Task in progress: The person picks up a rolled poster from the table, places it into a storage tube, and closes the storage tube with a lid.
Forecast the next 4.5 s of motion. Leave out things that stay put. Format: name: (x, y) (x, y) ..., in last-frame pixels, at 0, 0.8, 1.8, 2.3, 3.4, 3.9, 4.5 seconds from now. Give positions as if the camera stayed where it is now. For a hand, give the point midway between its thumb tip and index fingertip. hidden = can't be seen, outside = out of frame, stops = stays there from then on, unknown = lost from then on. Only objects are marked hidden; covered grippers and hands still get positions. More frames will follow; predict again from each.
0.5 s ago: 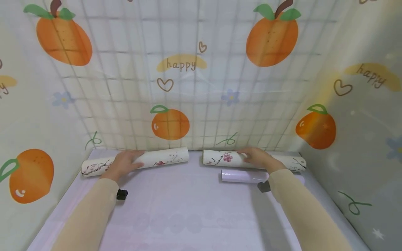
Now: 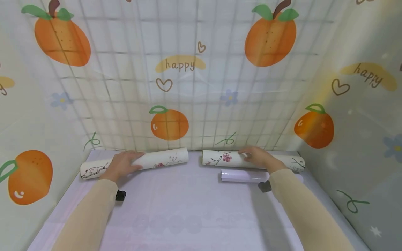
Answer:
white storage tube with blossom print: (135, 162) (134, 170) (131, 175) (132, 178) (135, 185) stops
left hand: (158, 158) (159, 164) (157, 169) (156, 173) (158, 180) unknown
right hand: (252, 154) (253, 155) (262, 163) (263, 167) (261, 173) stops

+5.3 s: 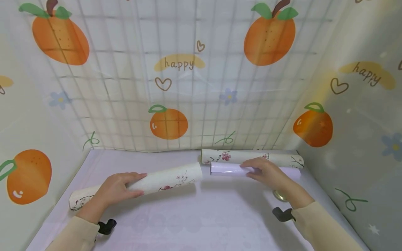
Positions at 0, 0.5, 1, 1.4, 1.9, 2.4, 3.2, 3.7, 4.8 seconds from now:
white storage tube with blossom print: (138, 185) (140, 186) (143, 186) (143, 186) (145, 186) (147, 187) (148, 187) (146, 187) (145, 185)
rolled lavender poster: (255, 172) (250, 172) (247, 173) (242, 174) (239, 174) (235, 174) (232, 173) (228, 173) (224, 172)
left hand: (160, 182) (162, 182) (164, 183) (165, 183) stops
right hand: (255, 169) (251, 171) (247, 173) (243, 174) (240, 174) (236, 174) (237, 172) (251, 166) (251, 168)

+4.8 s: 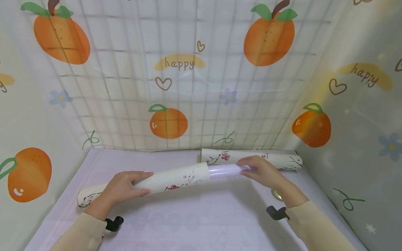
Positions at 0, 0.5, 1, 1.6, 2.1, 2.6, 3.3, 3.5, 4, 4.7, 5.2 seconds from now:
white storage tube with blossom print: (145, 184) (148, 185) (148, 185) (149, 185) (149, 184) (151, 184) (154, 183) stops
rolled lavender poster: (224, 171) (216, 173) (215, 174) (215, 173) (215, 172) (218, 171) (220, 170) (221, 170) (223, 171) hidden hidden
right hand: (250, 167) (241, 171) (244, 170) (257, 163) (256, 165) (246, 167) (240, 167) (242, 166) (240, 169) (233, 172) (236, 171)

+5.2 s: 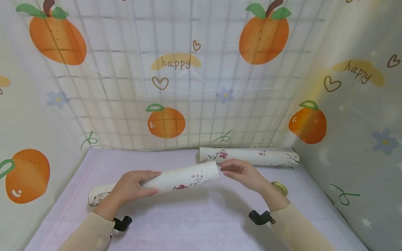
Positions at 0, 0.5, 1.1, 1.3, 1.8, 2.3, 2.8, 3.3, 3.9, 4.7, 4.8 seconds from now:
round gold lid: (279, 189) (279, 189) (279, 189) (279, 189) (279, 189) (277, 189) (278, 188) (278, 187) (278, 187) (277, 181) (276, 179)
right hand: (234, 168) (245, 169) (266, 168) (273, 169) (281, 176) (283, 180) (281, 183) (282, 183) (283, 184) (281, 178) (281, 177)

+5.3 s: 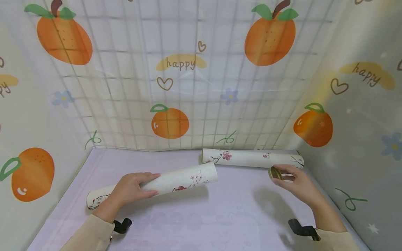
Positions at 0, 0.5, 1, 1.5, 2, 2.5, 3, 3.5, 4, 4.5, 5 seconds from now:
white storage tube with blossom print: (153, 185) (153, 185) (155, 185) (155, 186) (157, 186) (158, 186) (159, 186) (162, 183) stops
round gold lid: (276, 174) (265, 167) (253, 162) (238, 163) (228, 168) (223, 172) (223, 173) (224, 169) hidden hidden hidden
left hand: (173, 182) (173, 182) (175, 182) (176, 182) (177, 182) (177, 183) (178, 182) (180, 181) stops
right hand: (282, 171) (272, 165) (261, 159) (249, 160) (239, 163) (235, 166) (234, 168) (235, 166) (234, 165) (235, 167) (236, 168)

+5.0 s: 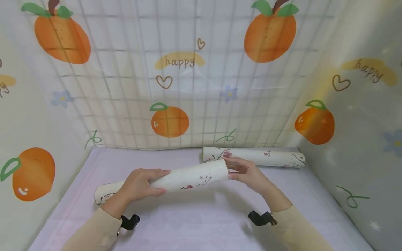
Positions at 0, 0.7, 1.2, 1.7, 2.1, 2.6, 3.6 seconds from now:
white storage tube with blossom print: (163, 183) (166, 181) (166, 182) (166, 183) (163, 183) (154, 183) (138, 170)
right hand: (236, 167) (241, 165) (241, 167) (240, 167) (240, 167) (248, 169) (265, 169)

